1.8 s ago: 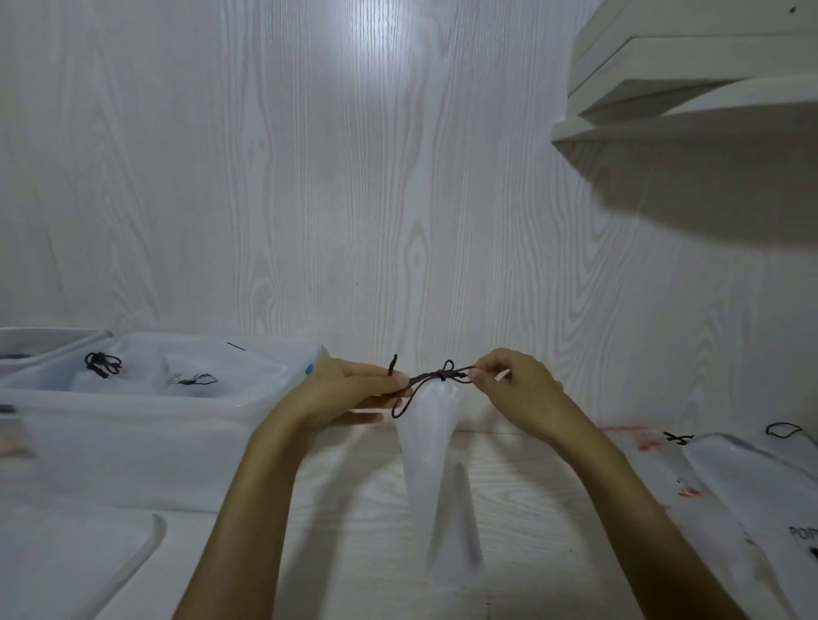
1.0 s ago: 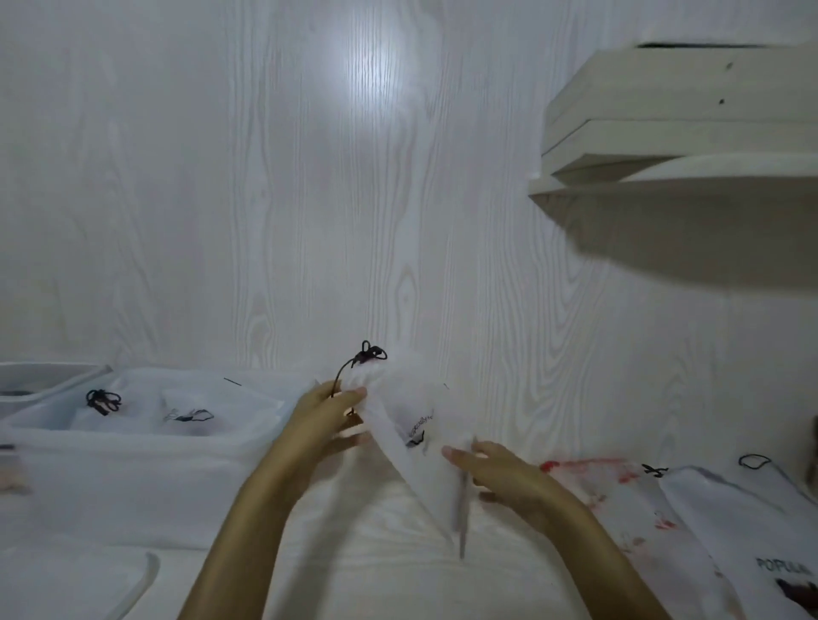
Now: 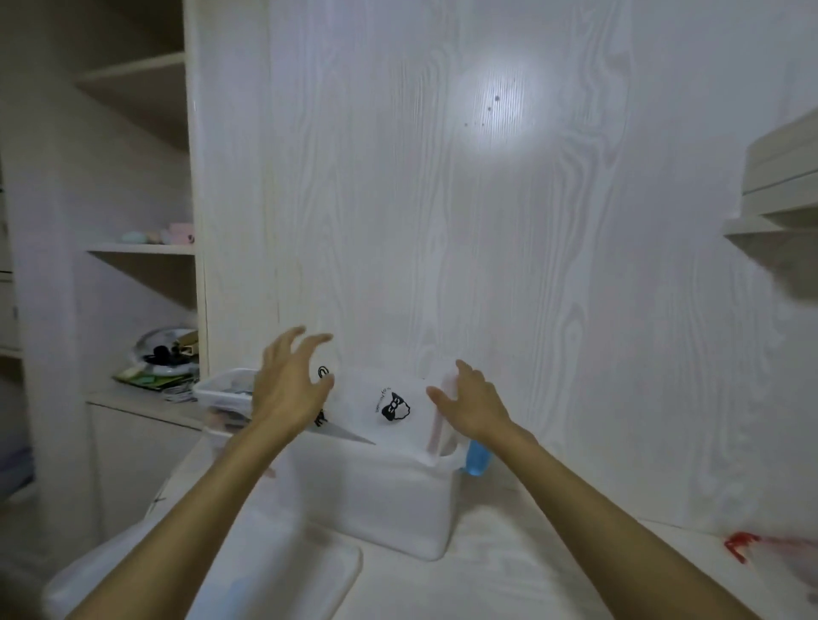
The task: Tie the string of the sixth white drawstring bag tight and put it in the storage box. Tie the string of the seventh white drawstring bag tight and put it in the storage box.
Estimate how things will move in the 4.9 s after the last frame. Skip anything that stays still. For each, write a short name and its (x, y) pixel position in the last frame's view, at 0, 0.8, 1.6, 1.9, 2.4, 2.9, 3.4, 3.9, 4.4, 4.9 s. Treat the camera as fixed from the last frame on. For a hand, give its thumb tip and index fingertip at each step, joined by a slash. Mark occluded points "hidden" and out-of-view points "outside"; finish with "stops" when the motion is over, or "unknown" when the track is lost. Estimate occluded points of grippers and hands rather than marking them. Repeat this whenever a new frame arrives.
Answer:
white drawstring bag with bear and bow prints: hidden hidden outside outside outside outside outside (610, 596) (633, 609) outside
left hand: (328, 367)/(323, 325) (358, 406)/(357, 375) outside outside outside outside (591, 559)/(547, 510) outside/(552, 570) outside outside
right hand: (429, 388)/(458, 364) (472, 432)/(462, 428) outside outside outside outside (754, 576)/(746, 581) outside/(665, 582) outside outside

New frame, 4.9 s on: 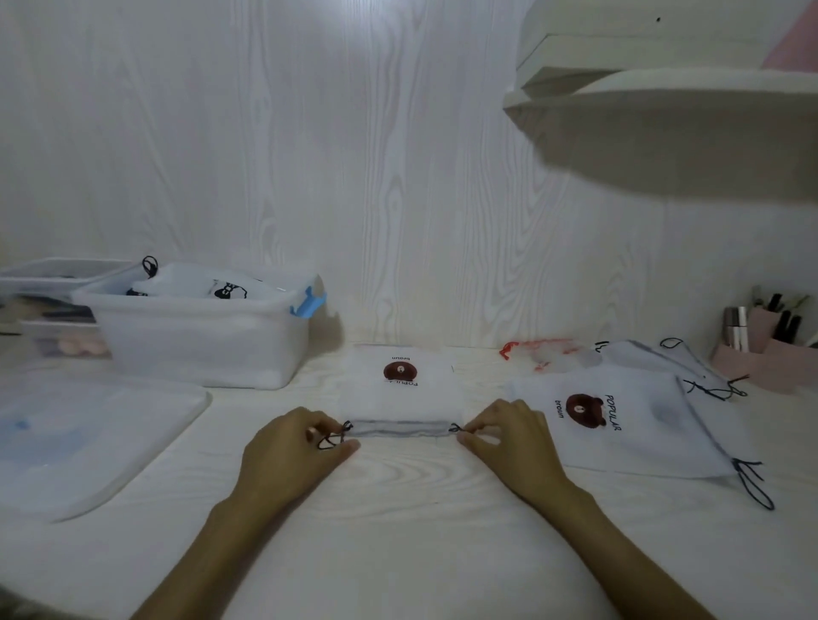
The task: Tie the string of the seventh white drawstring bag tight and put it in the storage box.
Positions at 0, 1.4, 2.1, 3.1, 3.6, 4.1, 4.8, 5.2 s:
white drawstring bag with bear and bow prints: (401, 386) (409, 393) (409, 393) (415, 390) (425, 391) (415, 391) (401, 375) (402, 340)
left hand: (361, 440)/(344, 430) (339, 435)/(341, 420) (360, 433)/(348, 446) (308, 384)/(302, 404) (288, 423)/(268, 447) (279, 401)/(282, 389) (362, 365)/(363, 370) (348, 273)/(357, 271)
right hand: (455, 428)/(457, 428) (469, 428)/(470, 420) (477, 427)/(470, 418) (508, 411)/(518, 418) (565, 439)/(586, 441) (542, 437)/(533, 396) (428, 380)/(432, 392) (415, 297)/(419, 310)

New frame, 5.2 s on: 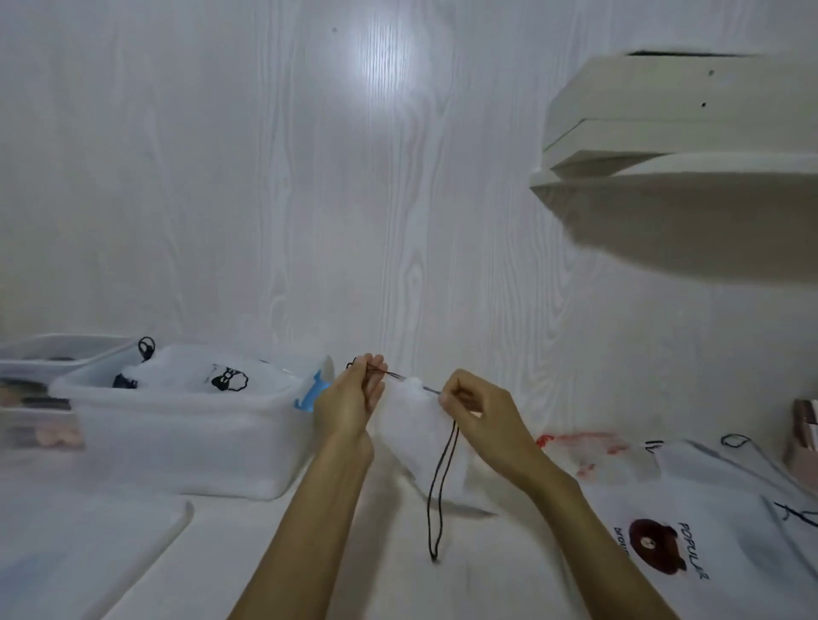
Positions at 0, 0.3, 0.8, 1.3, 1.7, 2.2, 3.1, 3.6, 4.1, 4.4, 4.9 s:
white drawstring bag with bear and bow prints: (424, 441) (416, 433) (426, 471) (482, 506) (460, 486) (447, 482) (449, 479) (423, 483) (424, 488) (432, 479) (434, 482)
left hand: (363, 359)/(373, 357) (380, 335)/(395, 340) (422, 378)/(436, 386) (496, 440)/(504, 457) (443, 405)/(458, 433) (426, 395)/(437, 413) (431, 409)/(437, 401) (435, 385)/(438, 374) (429, 399)/(437, 390) (434, 385)/(438, 378) (427, 397)/(431, 392)
right hand: (441, 392)/(446, 410) (450, 383)/(449, 397) (450, 406)/(455, 424) (442, 357)/(451, 393) (463, 419)/(429, 395) (467, 382)/(475, 397) (433, 412)/(433, 409) (432, 390)/(424, 401) (457, 381)/(461, 382) (461, 360)/(459, 351) (476, 361)/(461, 342)

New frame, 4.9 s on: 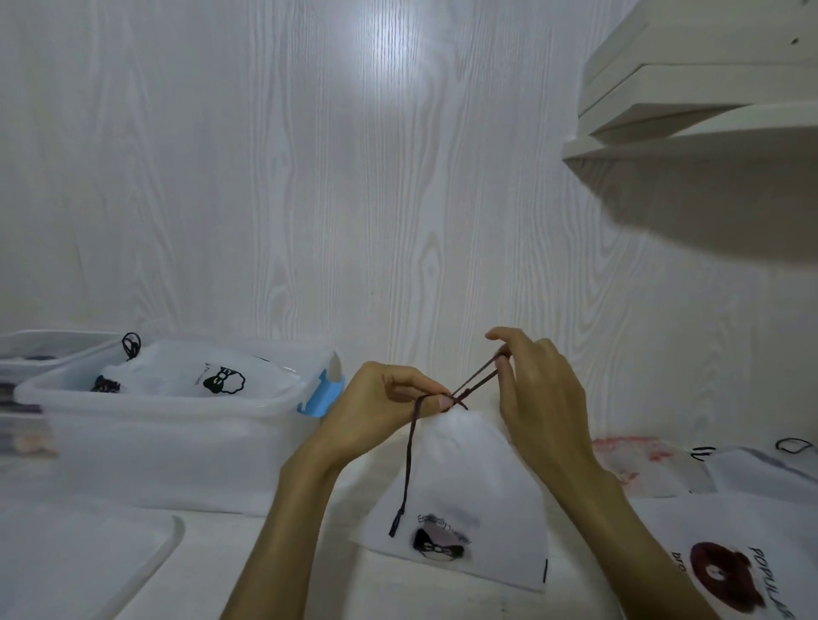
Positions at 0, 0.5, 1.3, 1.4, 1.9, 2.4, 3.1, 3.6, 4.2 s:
white drawstring bag with bear and bow prints: (460, 504) (465, 504) (454, 524) (456, 515) (481, 467) (483, 531) (475, 558) (463, 457) (450, 462)
left hand: (450, 403)/(455, 398) (449, 411)/(449, 409) (448, 415)/(453, 412) (447, 407)/(455, 400) (419, 357)/(420, 366) (393, 432)/(407, 383) (465, 452)/(473, 470) (436, 355)/(432, 383) (418, 361)/(427, 364)
right hand: (506, 361)/(488, 338) (507, 361)/(498, 343) (455, 419)/(444, 414) (466, 411)/(459, 417) (506, 361)/(511, 381) (475, 412)/(484, 427) (488, 486)/(505, 481) (428, 407)/(447, 384) (445, 389)/(451, 396)

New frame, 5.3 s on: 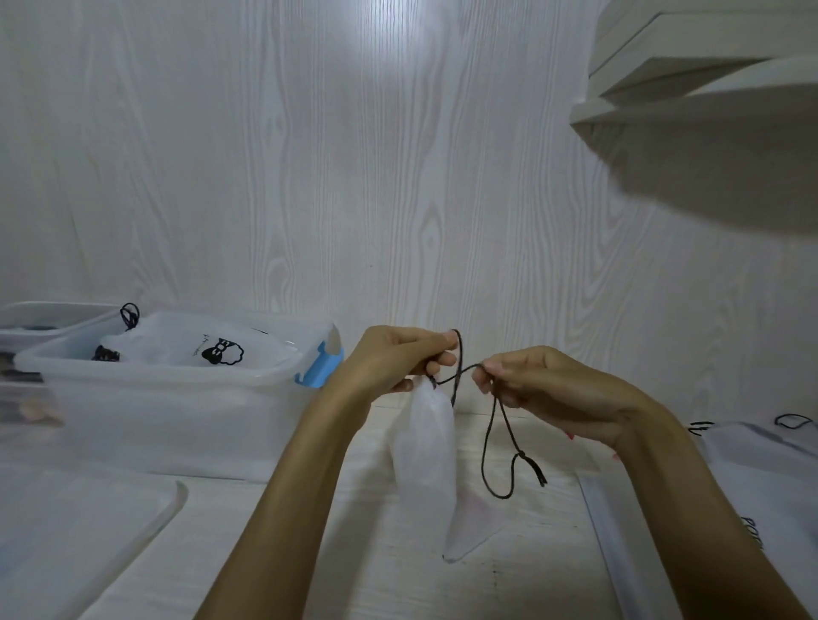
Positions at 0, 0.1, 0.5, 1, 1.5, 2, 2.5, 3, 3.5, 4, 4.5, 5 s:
white drawstring bag with bear and bow prints: (428, 463) (428, 469) (434, 477) (433, 475) (435, 470) (441, 470) (433, 490) (443, 476) (445, 487) (445, 483) (441, 470) (443, 470)
left hand: (455, 331)/(458, 349) (464, 345)/(463, 365) (449, 367)/(465, 379) (455, 365)/(467, 370) (447, 362)/(461, 363) (454, 356)/(456, 373) (447, 394)/(440, 416) (455, 378)/(453, 395) (453, 392)/(456, 405) (448, 389)/(452, 403) (440, 375)/(446, 377) (434, 393)/(450, 387)
right hand: (477, 373)/(470, 396) (469, 368)/(456, 378) (453, 348)/(445, 361) (433, 332)/(430, 345) (451, 382)/(445, 386) (463, 341)/(456, 344) (455, 396)/(441, 404) (462, 368)/(454, 373) (480, 371)/(473, 384) (461, 398)/(457, 408) (463, 392)/(462, 419) (444, 403)/(424, 408)

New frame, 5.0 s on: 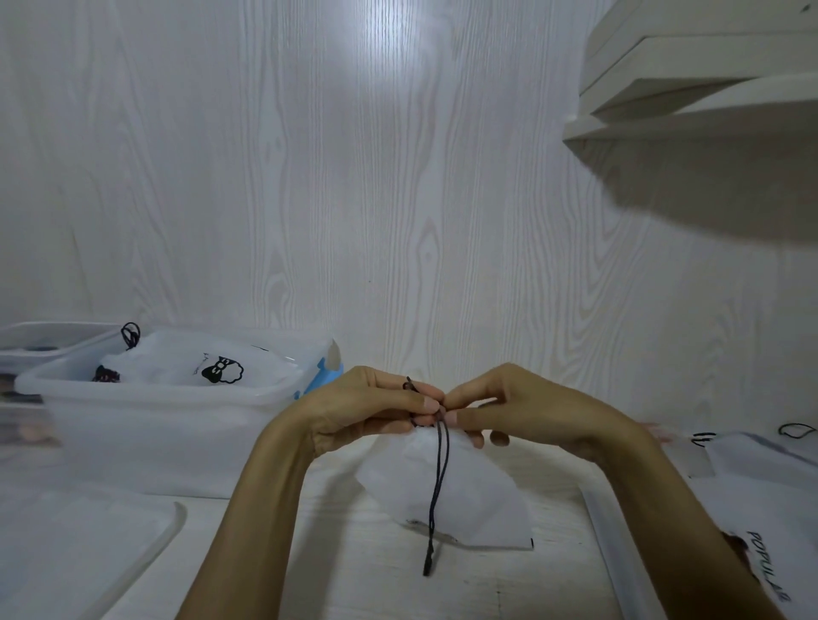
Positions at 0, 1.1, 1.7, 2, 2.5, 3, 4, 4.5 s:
white drawstring bag with bear and bow prints: (444, 488) (402, 458) (412, 439) (421, 443) (409, 460) (409, 446) (202, 351) (228, 359)
left hand: (433, 409)/(448, 403) (432, 362)/(435, 345) (419, 354)/(416, 342) (411, 344)/(413, 348) (403, 368)/(405, 381) (427, 360)/(408, 349) (147, 312)/(84, 248) (187, 336)/(169, 285)
right hand: (443, 420)/(423, 425) (460, 354)/(444, 374) (469, 350)/(464, 354) (480, 349)/(475, 355) (473, 374)/(472, 379) (483, 335)/(463, 347) (228, 353)/(264, 316) (312, 351)/(303, 356)

